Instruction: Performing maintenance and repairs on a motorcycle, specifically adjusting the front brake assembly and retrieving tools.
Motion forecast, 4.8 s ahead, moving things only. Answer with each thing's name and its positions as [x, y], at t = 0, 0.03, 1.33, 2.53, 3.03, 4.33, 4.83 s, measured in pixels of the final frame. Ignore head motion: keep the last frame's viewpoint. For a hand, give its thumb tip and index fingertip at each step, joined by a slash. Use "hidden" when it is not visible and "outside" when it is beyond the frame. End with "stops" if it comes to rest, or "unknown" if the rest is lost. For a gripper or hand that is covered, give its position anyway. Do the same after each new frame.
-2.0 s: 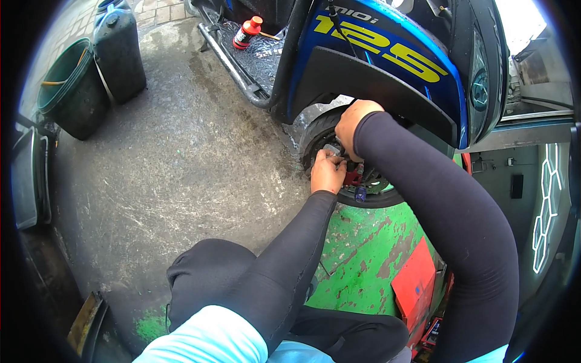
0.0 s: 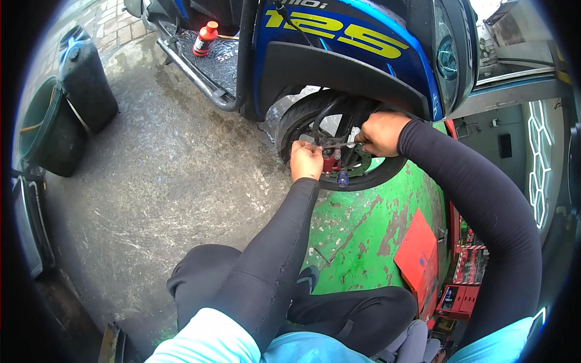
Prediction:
right hand: [369, 148]/[362, 143] [369, 149]/[362, 143] [366, 147]/[361, 141] [376, 152]/[366, 145] [373, 162]/[363, 153] [373, 146]/[366, 142] [375, 159]/[363, 148]

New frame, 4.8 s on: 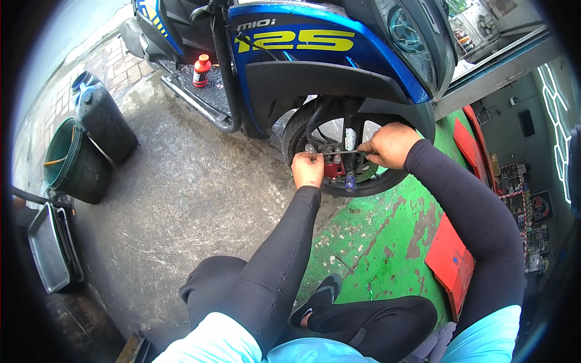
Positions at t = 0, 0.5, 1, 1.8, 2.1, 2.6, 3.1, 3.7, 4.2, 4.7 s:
long screwdriver with black handle: [352, 152] [384, 238] [365, 287] stops
small dark bolt: hidden hidden hidden [344, 257] [346, 270] [349, 275] hidden hidden hidden hidden
left hand: [320, 155]/[315, 157] [310, 155]/[308, 153] [288, 158]/[293, 164] [343, 257]/[329, 253] [344, 271]/[331, 267] [337, 266]/[327, 263] [321, 210]/[314, 204] [280, 135]/[277, 135] [325, 240]/[320, 219] [311, 250]/[314, 228]
right hand: [374, 157]/[361, 149] [396, 254]/[395, 240] [353, 298]/[362, 294] [341, 281]/[352, 262] [339, 277]/[348, 268] [346, 275]/[350, 273] [351, 281]/[354, 281] [373, 265]/[377, 264] [427, 136]/[437, 123] [440, 123]/[439, 116]

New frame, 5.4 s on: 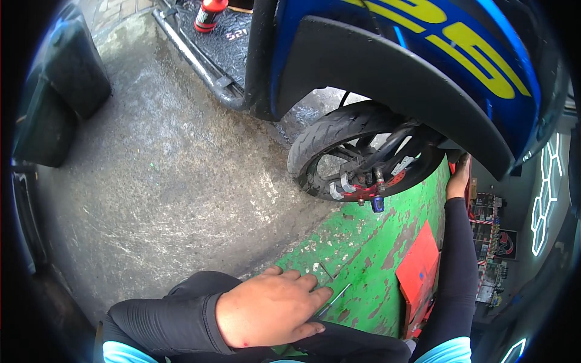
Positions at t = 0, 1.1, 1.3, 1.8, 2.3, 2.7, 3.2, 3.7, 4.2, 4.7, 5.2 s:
black deep socket: hidden hidden hidden hidden hidden hidden hidden hidden [376, 348] [295, 311] [340, 230]
left hand: [319, 328]/[324, 292] [324, 349]/[330, 322] [326, 339]/[328, 310] [283, 289]/[274, 268] [278, 279]/[269, 260] [280, 279]/[270, 258] [283, 275]/[277, 254] [261, 259]/[267, 244] [294, 242]/[301, 232] [300, 257]/[312, 244] [280, 273]/[284, 253]
right hand: [462, 158]/[462, 149] [442, 187]/[462, 173] [424, 218]/[439, 204] [366, 258]/[368, 259] [358, 257]/[360, 260] [357, 259]/[358, 263] [360, 256]/[360, 261] [383, 253]/[377, 257] [386, 354]/[382, 348] [291, 316]/[292, 320] [344, 245]/[336, 246]

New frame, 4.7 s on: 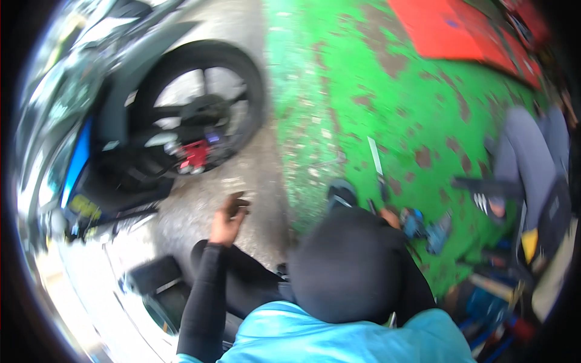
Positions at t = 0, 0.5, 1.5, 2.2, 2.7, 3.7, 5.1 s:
black deep socket: [372, 208] [242, 165] [201, 162] [307, 165] [379, 240] [470, 294] hidden
left hand: [244, 211]/[243, 194] [260, 227]/[252, 212] [255, 224]/[247, 207] [251, 223]/[247, 209] [268, 193]/[266, 180] [102, 193]/[114, 166] outside
right hand: [371, 216]/[380, 217] [250, 170]/[255, 173] [197, 162]/[203, 168] [311, 178]/[315, 176] [375, 246]/[381, 250] [488, 283]/[477, 290] outside

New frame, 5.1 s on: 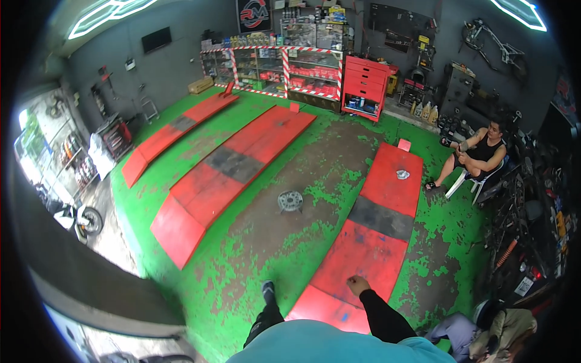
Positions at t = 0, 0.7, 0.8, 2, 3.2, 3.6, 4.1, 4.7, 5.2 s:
crumpled stained rag: [403, 174] [403, 174] [403, 174] [403, 174] [362, 81] [344, 75] [345, 70] [345, 65] [346, 65]
left hand: [235, 356]/[229, 352] [251, 174]/[250, 172] [256, 175]/[256, 174] [318, 105]/[317, 107] [363, 80]/[363, 81] [343, 72]/[343, 75] [343, 68]/[343, 69] [344, 62]/[345, 66] [342, 63]/[345, 65]
right hand: [347, 283]/[349, 284] [344, 271]/[345, 277] [344, 264]/[345, 271] [390, 178]/[392, 182] [368, 82]/[366, 83] [370, 82]/[368, 83] [364, 85]/[362, 86] [370, 77]/[368, 78] [388, 67]/[391, 67]

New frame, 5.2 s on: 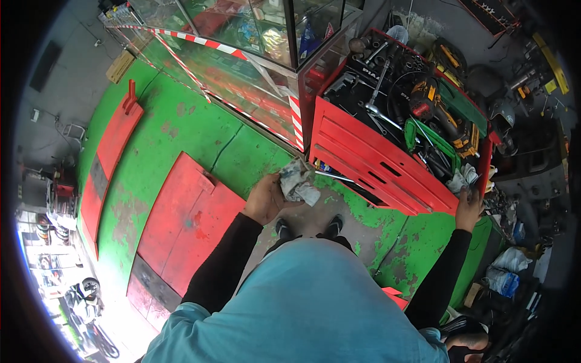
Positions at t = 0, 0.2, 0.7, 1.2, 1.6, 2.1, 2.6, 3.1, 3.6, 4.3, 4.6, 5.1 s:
crumpled stained rag: [298, 182] [296, 192] [296, 188] [286, 187] [287, 184] [288, 188] [308, 175] [218, 246] [203, 255] [202, 240] [216, 238] [231, 244]
long whitish rag: [463, 179] [464, 179] [471, 181] [505, 191] [523, 205] [509, 216] [313, 153] [213, 236] [202, 255] [203, 238] [217, 236] [232, 242]
left hand: [276, 173]/[296, 170] [270, 173]/[294, 176] [281, 184]/[298, 176] [267, 181]/[287, 174] [271, 177]/[290, 173] [273, 179]/[290, 175] [325, 188]/[326, 164] [231, 244]/[228, 241] [203, 265]/[198, 260] [199, 247]/[195, 241] [214, 241]/[210, 235] [229, 246]/[226, 241]
right hand: [465, 193]/[476, 190] [462, 188]/[470, 184] [478, 187]/[488, 187] [528, 196]/[528, 185] [533, 216]/[544, 191] [519, 214]/[525, 197] [323, 191]/[338, 159] [374, 187]/[370, 182] [380, 191]/[364, 179] [376, 180]/[371, 180] [443, 179]/[458, 171] [458, 167]/[468, 164]

